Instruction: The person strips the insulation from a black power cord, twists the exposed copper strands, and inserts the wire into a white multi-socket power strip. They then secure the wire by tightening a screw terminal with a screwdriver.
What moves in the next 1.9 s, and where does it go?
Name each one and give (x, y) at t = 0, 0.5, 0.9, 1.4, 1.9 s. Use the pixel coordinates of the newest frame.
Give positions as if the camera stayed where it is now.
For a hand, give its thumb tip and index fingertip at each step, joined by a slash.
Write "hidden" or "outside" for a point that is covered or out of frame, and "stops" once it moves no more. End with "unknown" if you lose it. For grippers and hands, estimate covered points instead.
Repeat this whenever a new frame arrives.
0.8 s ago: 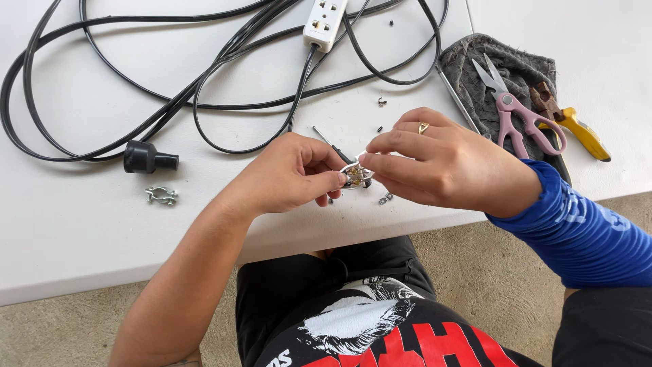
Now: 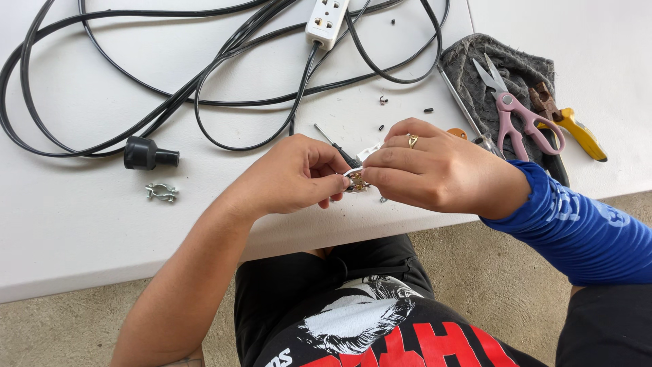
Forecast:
small plug insert with brass terminals and white wires: (356, 180) (358, 177) (357, 167) (356, 160) (349, 149)
left hand: (345, 183)/(348, 185) (344, 184)/(350, 185) (344, 174)/(348, 174) (348, 168)/(346, 165) (343, 162)/(338, 158)
right hand: (377, 190)/(363, 172) (370, 175)/(371, 162) (366, 162)/(375, 155) (364, 147)/(376, 148) (358, 135)/(369, 146)

